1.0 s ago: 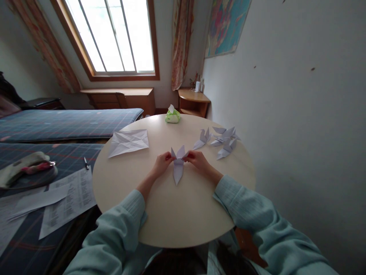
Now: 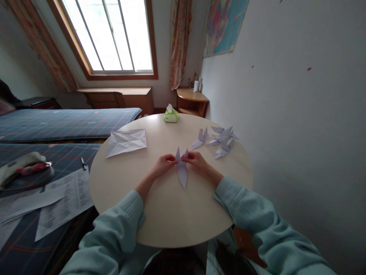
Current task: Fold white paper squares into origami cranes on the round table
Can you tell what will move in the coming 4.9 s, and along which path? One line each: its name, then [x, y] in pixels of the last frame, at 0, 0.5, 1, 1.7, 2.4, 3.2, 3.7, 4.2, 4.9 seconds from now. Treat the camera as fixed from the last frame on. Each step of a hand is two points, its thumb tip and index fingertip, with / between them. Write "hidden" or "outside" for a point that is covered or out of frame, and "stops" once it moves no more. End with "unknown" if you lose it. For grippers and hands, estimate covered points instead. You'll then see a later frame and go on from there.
left hand: [180, 162]/[178, 161] [177, 157]/[180, 155] [177, 158]/[182, 156] [177, 163]/[177, 160] [176, 156]/[175, 157] [178, 157]/[175, 158] [177, 157]/[176, 157] [177, 158]/[176, 158] [177, 159]/[171, 164]

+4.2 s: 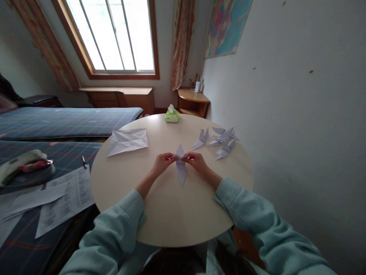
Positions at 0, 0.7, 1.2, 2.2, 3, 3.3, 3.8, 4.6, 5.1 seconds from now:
white origami crane: [181, 163] [180, 166] [180, 163] [180, 164] [180, 164] [180, 164] [179, 163] [183, 157] [180, 155]
left hand: [178, 158]/[177, 159] [177, 159]/[171, 164] [177, 159]/[175, 160] [177, 158]/[175, 161] [176, 159]/[176, 161] [175, 159]/[176, 160] [175, 160]/[174, 160] [177, 164]/[178, 157] [180, 164]/[178, 164]
right hand: [181, 159]/[182, 160] [182, 160]/[183, 160] [183, 158]/[184, 160] [183, 160]/[183, 160] [184, 159]/[184, 160] [184, 158]/[183, 160] [184, 159]/[184, 160] [188, 153]/[189, 152] [183, 158]/[183, 158]

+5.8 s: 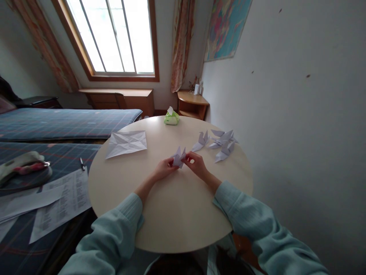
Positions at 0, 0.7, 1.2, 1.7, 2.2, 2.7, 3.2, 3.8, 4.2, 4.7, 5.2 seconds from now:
white origami crane: [179, 158] [179, 158] [181, 159] [180, 158] [179, 156] [178, 157] [183, 164] [185, 165] [182, 161] [180, 159] [180, 159]
right hand: [182, 160]/[183, 160] [184, 158]/[183, 157] [189, 150]/[186, 166] [187, 153]/[184, 167] [183, 161]/[183, 161] [183, 161]/[184, 161] [189, 153]/[186, 153] [189, 153]/[187, 156] [188, 156]/[185, 154] [186, 156]/[187, 157] [185, 156]/[184, 160]

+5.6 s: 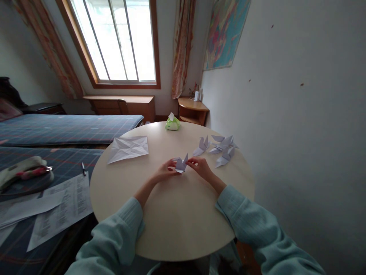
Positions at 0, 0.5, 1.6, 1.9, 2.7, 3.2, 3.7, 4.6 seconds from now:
white origami crane: [181, 164] [180, 165] [179, 171] [179, 169] [179, 169] [179, 168] [190, 158] [203, 158]
left hand: [181, 173]/[180, 160] [179, 171]/[177, 169] [178, 167]/[173, 170] [177, 165]/[173, 168] [176, 166]/[175, 167] [176, 167]/[175, 167] [175, 161]/[174, 159] [176, 163]/[176, 164]
right hand: [186, 163]/[186, 165] [184, 164]/[186, 164] [183, 166]/[183, 166] [184, 164]/[184, 164] [184, 166]/[185, 168] [184, 166]/[183, 167] [196, 155]/[197, 157] [210, 156]/[209, 157]

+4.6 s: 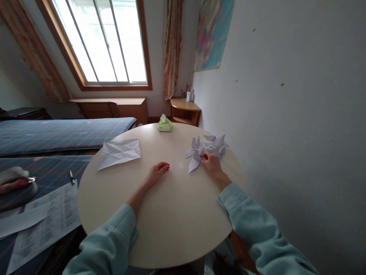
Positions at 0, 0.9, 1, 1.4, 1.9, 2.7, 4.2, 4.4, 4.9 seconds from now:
creased white paper square: [120, 153] [120, 153] [120, 153] [120, 153] [120, 151] [166, 185] [166, 178] [166, 174] [167, 174]
left hand: [168, 166]/[169, 166] [165, 169]/[167, 168] [155, 167]/[157, 166] [120, 166]/[114, 155] [117, 162]/[119, 159] [152, 184]/[156, 192] [163, 180]/[166, 170] [165, 176]/[167, 172] [157, 169]/[148, 160]
right hand: [202, 156]/[201, 157] [182, 171]/[186, 174] [183, 171]/[186, 174] [183, 171]/[186, 174] [186, 166]/[188, 170] [198, 154]/[196, 160] [179, 177]/[175, 170] [176, 171]/[178, 170] [176, 173]/[175, 162]

